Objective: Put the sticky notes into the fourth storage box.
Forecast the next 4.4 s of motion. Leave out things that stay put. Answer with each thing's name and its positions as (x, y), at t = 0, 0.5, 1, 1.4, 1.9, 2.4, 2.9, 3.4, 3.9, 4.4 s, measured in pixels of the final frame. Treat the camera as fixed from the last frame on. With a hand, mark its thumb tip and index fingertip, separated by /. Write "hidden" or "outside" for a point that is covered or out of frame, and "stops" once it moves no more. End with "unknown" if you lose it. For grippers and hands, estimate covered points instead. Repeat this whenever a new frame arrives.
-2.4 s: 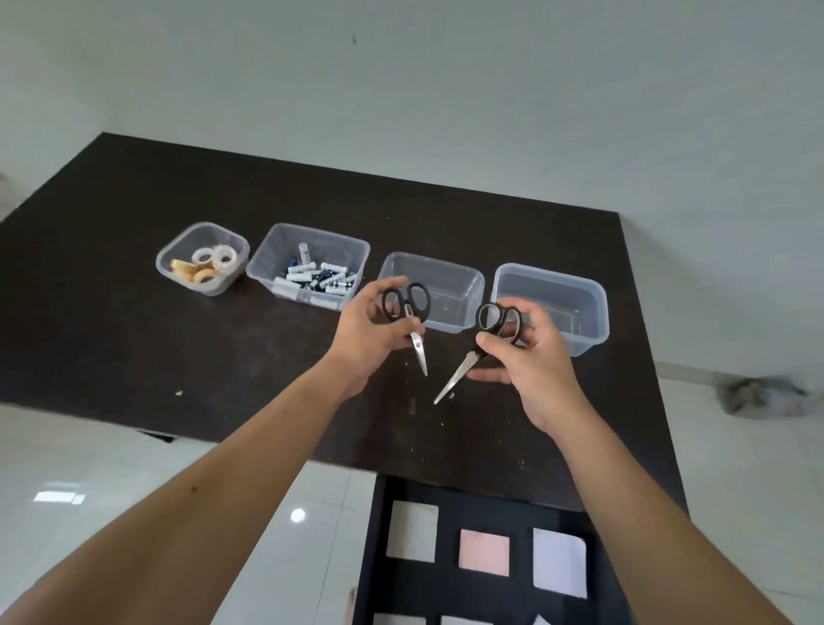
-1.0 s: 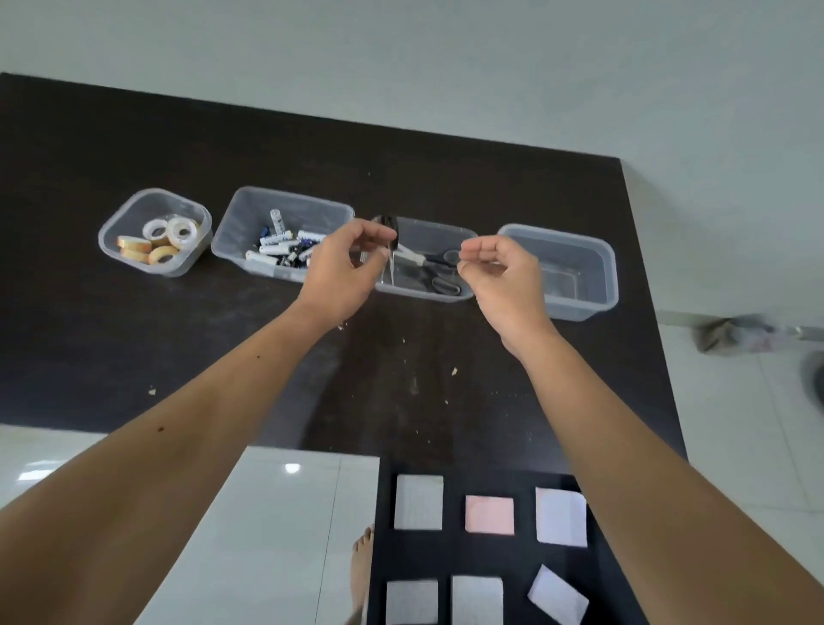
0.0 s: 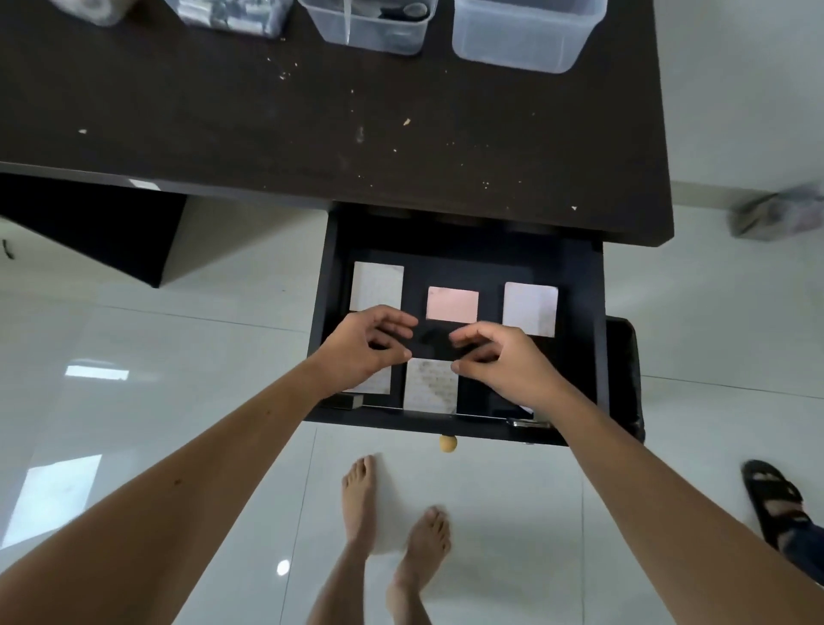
white patterned square sticky note pad: (431, 385) (440, 372) (428, 330) (425, 328) (424, 322) (394, 327) (349, 324) (335, 334) (370, 333) (421, 313)
lavender square sticky note pad: (529, 308) (529, 308) (528, 307) (523, 312) (504, 325) (429, 318) (347, 287) (333, 297) (368, 297) (428, 305)
off-white square sticky note pad: (376, 287) (376, 287) (376, 287) (376, 287) (376, 287) (376, 287) (395, 278) (395, 292) (448, 273) (466, 305)
left hand: (410, 358)/(415, 327) (423, 364)/(427, 333) (411, 328)/(425, 289) (413, 330)/(424, 293) (421, 348)/(420, 290) (416, 359)/(414, 279) (342, 330)/(325, 259) (323, 340)/(311, 269) (360, 344)/(350, 265) (447, 359)/(444, 273)
right hand: (452, 367)/(449, 339) (436, 369)/(439, 357) (496, 319)/(498, 296) (508, 334)/(519, 280) (509, 313)/(486, 286) (425, 305)/(423, 283) (380, 286)/(384, 260) (384, 307)/(396, 274) (461, 272)/(461, 243) (479, 297)/(477, 262)

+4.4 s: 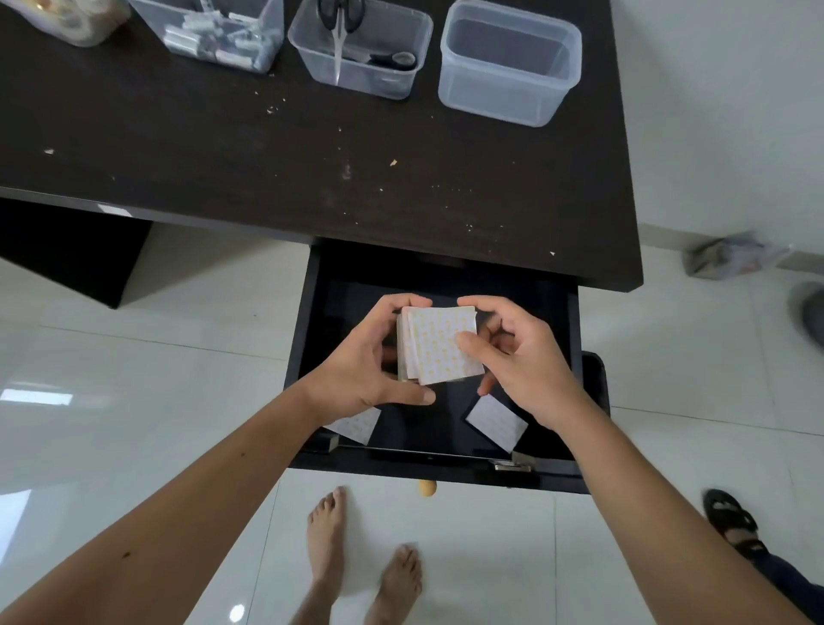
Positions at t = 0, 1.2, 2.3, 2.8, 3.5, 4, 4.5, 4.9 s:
off-white square sticky note pad: (448, 344) (400, 377) (453, 380) (422, 374) (404, 366) (408, 341) (399, 326) (340, 317)
pink sticky note pad: hidden (452, 331) (441, 350) (419, 345) (398, 337) (382, 310) (346, 298) hidden
small lavender sticky note pad: (496, 423) (496, 423) (496, 423) (492, 421) (483, 402) (433, 297) (387, 297) (331, 285)
left hand: (430, 401)/(428, 313) (395, 409)/(399, 351) (446, 385)/(446, 331) (418, 358)/(422, 328) (399, 352)/(403, 319) (395, 327)/(403, 294) (381, 330)/(385, 273) (318, 318)/(322, 269)
right hand: (462, 338)/(460, 304) (456, 359)/(461, 320) (455, 374)/(454, 320) (487, 421)/(477, 380) (486, 392)/(464, 371) (451, 295)/(447, 266) (405, 293)/(407, 273) (388, 313)/(386, 316)

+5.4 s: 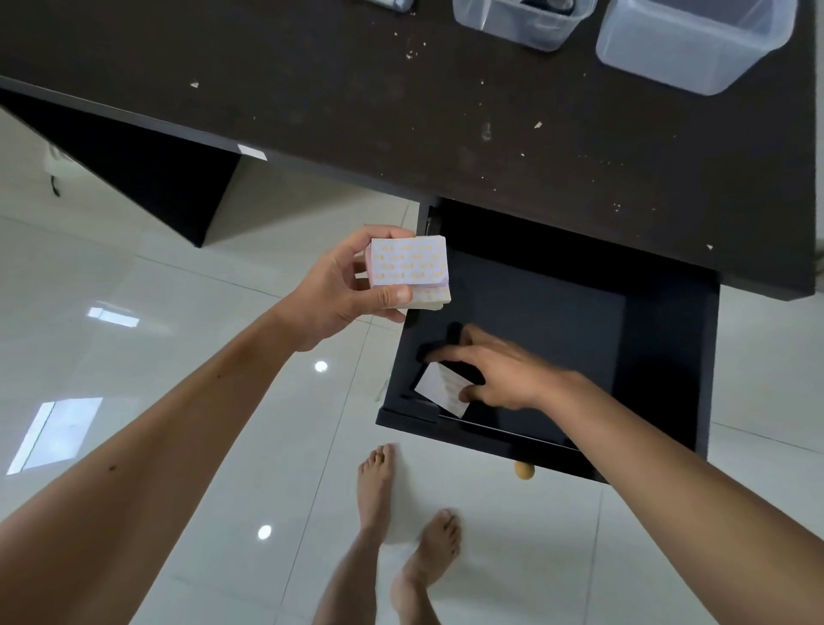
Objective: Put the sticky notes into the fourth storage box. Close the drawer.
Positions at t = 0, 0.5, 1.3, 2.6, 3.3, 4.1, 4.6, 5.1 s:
off-white square sticky note pad: (425, 295) (447, 295) hidden hidden hidden hidden hidden hidden
small lavender sticky note pad: (408, 260) (431, 257) hidden hidden hidden hidden hidden hidden
small pale patterned sticky note pad: (444, 388) (515, 333) (610, 235) outside outside stops
black drawer with wooden knob: (551, 354) (551, 354) (551, 354) (551, 354) (551, 354) (551, 354) (551, 354) (545, 320)
left hand: (407, 297)/(408, 247) (428, 296)/(428, 243) (600, 280)/(610, 211) outside outside (680, 157)/(645, 99) (531, 456)/(528, 397) (495, 438)/(511, 416)
right hand: (459, 394)/(423, 353) (526, 333)/(509, 278) (625, 240)/(662, 175) outside outside (720, 186)/(749, 139) (584, 486)/(603, 414) (583, 462)/(589, 444)

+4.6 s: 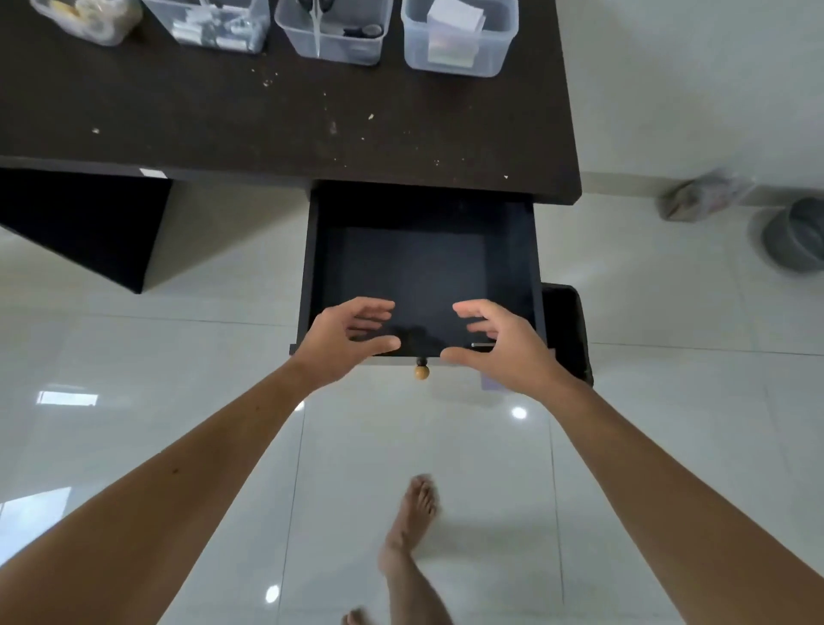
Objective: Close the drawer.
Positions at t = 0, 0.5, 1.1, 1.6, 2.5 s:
black drawer with wooden knob: (422, 274) (423, 264) (421, 228) (420, 223) (420, 211)
left hand: (400, 344)/(395, 307) (380, 344)/(389, 326) (384, 241)/(356, 168) (386, 193)/(356, 166) (388, 178)/(363, 168)
right hand: (441, 355)/(453, 308) (452, 350)/(453, 335) (446, 244)/(484, 182) (449, 204)/(488, 172) (445, 189)/(481, 172)

